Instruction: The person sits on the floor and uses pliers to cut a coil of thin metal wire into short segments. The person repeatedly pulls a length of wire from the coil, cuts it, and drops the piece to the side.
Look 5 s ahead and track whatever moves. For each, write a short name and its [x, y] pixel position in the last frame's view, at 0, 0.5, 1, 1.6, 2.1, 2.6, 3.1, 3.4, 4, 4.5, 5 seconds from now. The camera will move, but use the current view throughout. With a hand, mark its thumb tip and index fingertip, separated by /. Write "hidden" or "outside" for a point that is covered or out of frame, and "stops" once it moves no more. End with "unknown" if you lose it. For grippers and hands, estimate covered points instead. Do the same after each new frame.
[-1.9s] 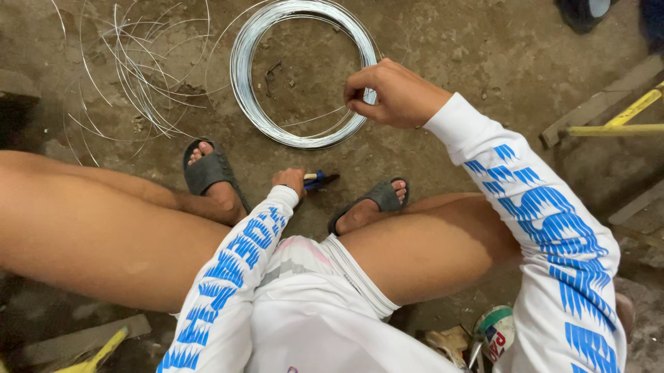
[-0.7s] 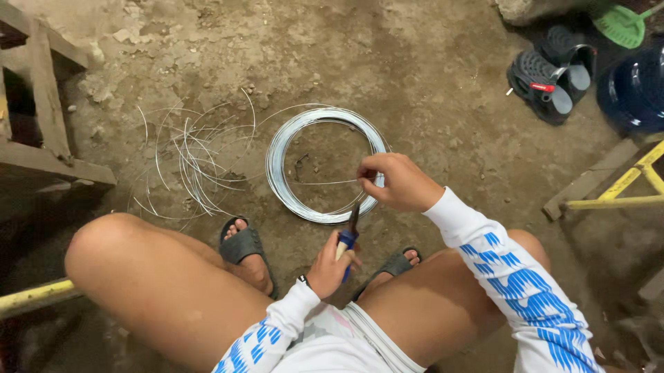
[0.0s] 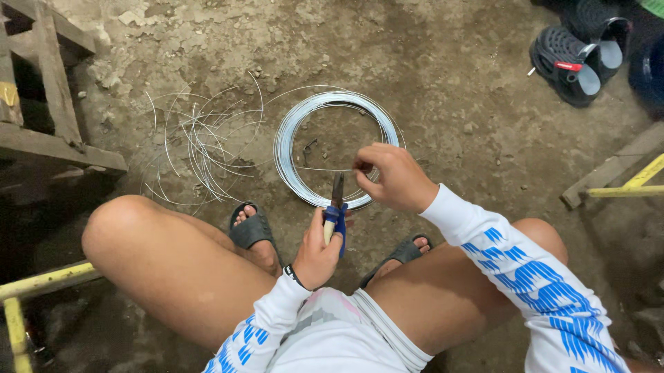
short thin wire segment: [356, 171] [411, 169] [410, 172] stops
left hand: [337, 232]/[339, 211] [338, 229]/[340, 206] [337, 229]/[342, 206] [337, 230]/[342, 209] [337, 231]/[342, 209] [337, 231]/[341, 212] [335, 232]/[341, 208] [335, 231]/[341, 208] [339, 229]/[341, 210] [339, 219]/[331, 203] [343, 218]/[344, 213]
right hand: [359, 175]/[360, 168] [355, 186]/[356, 180] [351, 190]/[354, 184] stops

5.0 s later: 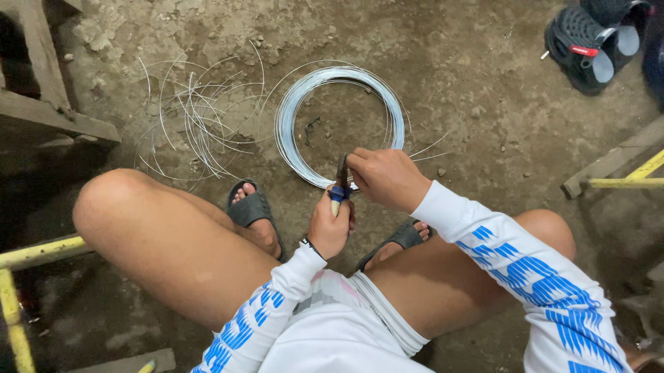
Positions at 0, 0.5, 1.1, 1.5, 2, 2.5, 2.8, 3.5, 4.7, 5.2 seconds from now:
blue-handled pliers: [339, 190] [338, 193] [362, 206] [356, 212] [348, 221] stops
short thin wire segment: hidden [410, 150] [362, 127] [371, 122] [348, 131] [349, 137] [349, 138] [324, 131] [147, 162] [152, 174]
short thin wire segment: [417, 160] [410, 153] [371, 128] [377, 126] [362, 132] [362, 136] [361, 136] [359, 132] [382, 130] [401, 145]
left hand: [348, 201]/[349, 196] [344, 202]/[345, 197] [365, 215]/[356, 201] [362, 215]/[355, 205] [353, 132]/[349, 122] [353, 135]/[353, 132] [351, 135]/[351, 133] [327, 121]/[331, 121] [179, 133]/[178, 134] [270, 159]/[266, 147]
right hand: [353, 173]/[358, 170] [362, 163]/[363, 156] [372, 131]/[372, 129] [378, 130]/[379, 128] [367, 135]/[366, 131] [364, 138]/[363, 137] [362, 140]/[363, 139] [366, 138]/[363, 138] [386, 130]/[385, 127] [404, 144]/[403, 142]

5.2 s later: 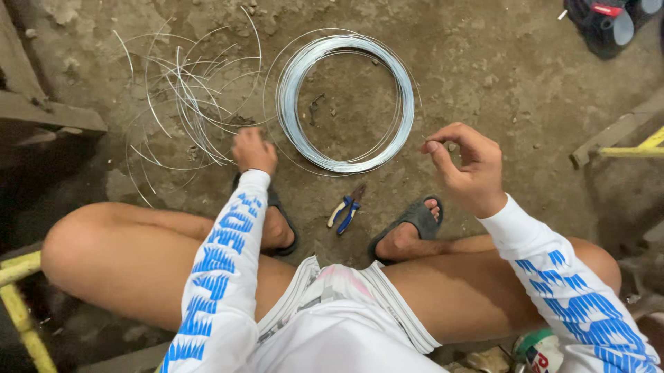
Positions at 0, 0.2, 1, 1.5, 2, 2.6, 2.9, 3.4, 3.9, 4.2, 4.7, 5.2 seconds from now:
coil of silver wire: [345, 103] [349, 102] [373, 112] [404, 133] [405, 134] [402, 131] [407, 137] [399, 135] [402, 134] [404, 135] [408, 135] [410, 135]
short thin wire segment: [428, 145] [444, 150] [478, 148] [484, 114] [512, 110] [518, 114] [447, 126] [403, 113] [403, 104] [399, 107] [392, 110] [390, 108]
left hand: [265, 147]/[260, 135] [310, 170]/[312, 159] [357, 131]/[356, 126] [433, 135]/[435, 131] [427, 150]/[431, 144] [429, 166]/[429, 159] [441, 114]/[449, 101] [410, 95]/[406, 91] [401, 100]/[402, 96] [398, 102]/[400, 98] [396, 99]/[395, 98] [397, 96]/[395, 96]
right hand: [432, 145]/[431, 142] [448, 149]/[447, 147] [477, 149]/[479, 148] [507, 106]/[501, 108] [551, 104]/[549, 106] [541, 103]/[537, 104] [464, 116]/[460, 115] [411, 114]/[408, 113] [408, 112]/[403, 104] [402, 113]/[400, 106] [397, 118]/[412, 98] [387, 117]/[395, 99]

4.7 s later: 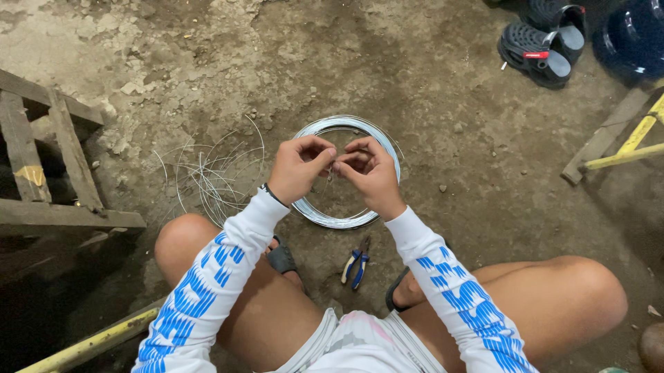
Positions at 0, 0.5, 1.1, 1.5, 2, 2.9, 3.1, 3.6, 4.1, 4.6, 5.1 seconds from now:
coil of silver wire: [342, 172] [343, 171] [343, 172] [341, 172] [339, 173] [339, 173] [339, 172] [340, 174] [337, 174] [326, 172] [325, 170]
short thin wire segment: [334, 161] [333, 160] [333, 156] [332, 156] [327, 152] [365, 138] [366, 138] [370, 135] [375, 141] [363, 176] [348, 183]
left hand: [333, 152]/[334, 152] [330, 149]/[331, 150] [332, 153]/[333, 141] [331, 153]/[332, 139] [327, 146]/[327, 132] [344, 161]/[348, 159] [348, 165]/[352, 162] [347, 167]/[349, 166] [342, 164]/[341, 162] [350, 180]/[348, 175] [341, 186]/[337, 174]
right hand: [339, 164]/[347, 149] [334, 167]/[339, 154] [333, 167]/[338, 155] [335, 166]/[340, 153] [327, 174]/[321, 170] [365, 146]/[361, 144] [367, 145]/[363, 144] [372, 142]/[367, 141] [409, 134]/[410, 129] [357, 184]/[358, 178] [355, 186]/[356, 183]

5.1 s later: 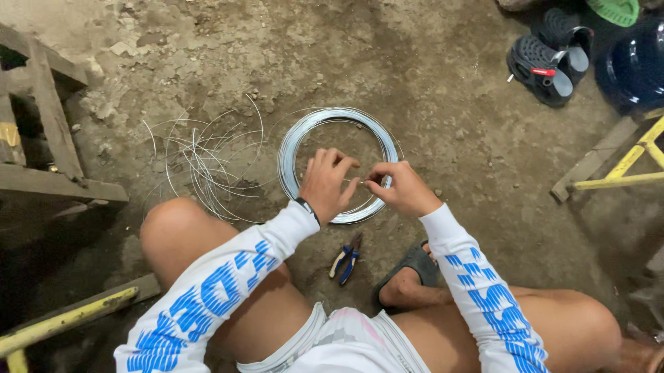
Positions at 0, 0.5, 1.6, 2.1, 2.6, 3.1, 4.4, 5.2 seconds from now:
blue-handled pliers: [348, 256] [348, 256] [348, 256] [348, 256] [348, 256] [348, 256] [352, 259] [389, 224]
short thin wire segment: [361, 181] [324, 171] [326, 147] [326, 151] [326, 138] [333, 146] [333, 148] [349, 146]
left hand: [356, 184]/[353, 171] [340, 183]/[343, 181] [340, 165]/[341, 166] [322, 145]/[325, 146] [331, 151]/[334, 151] [337, 157]/[339, 156] [330, 164]/[333, 163] [341, 170]/[342, 170]
right hand: [368, 185]/[368, 182] [351, 185]/[350, 184] [350, 179]/[350, 178] [351, 189]/[351, 188] [349, 180]/[347, 174] [345, 174]/[343, 173] [339, 260]/[373, 251] [391, 238]/[386, 232]

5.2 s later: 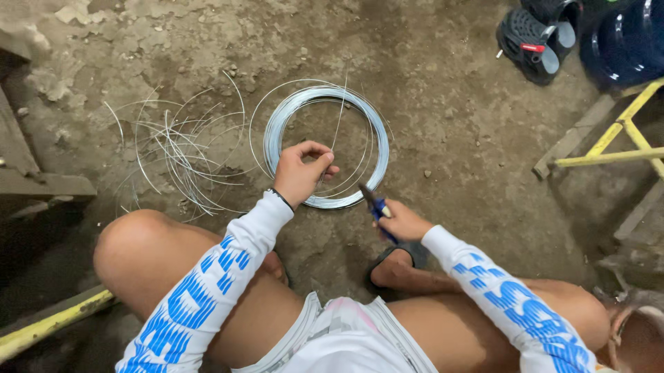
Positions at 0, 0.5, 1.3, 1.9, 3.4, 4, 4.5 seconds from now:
blue-handled pliers: [378, 207] [382, 174] [363, 171] [363, 173] [371, 172] [371, 174] [359, 180]
short thin wire segment: [337, 130] [349, 131] [358, 133] [359, 129] [374, 127] [373, 126] [355, 129]
left hand: [329, 156]/[331, 155] [336, 166]/[339, 165] [340, 172]/[341, 171] [340, 172]/[341, 172] [341, 172]/[341, 171] [333, 151]/[320, 145] [348, 177]/[348, 163]
right hand: [379, 221]/[373, 215] [390, 191]/[373, 174] [379, 187]/[362, 170] [379, 190]/[364, 173] [362, 181]/[375, 181] [363, 186]/[375, 182] [353, 194]/[367, 184]

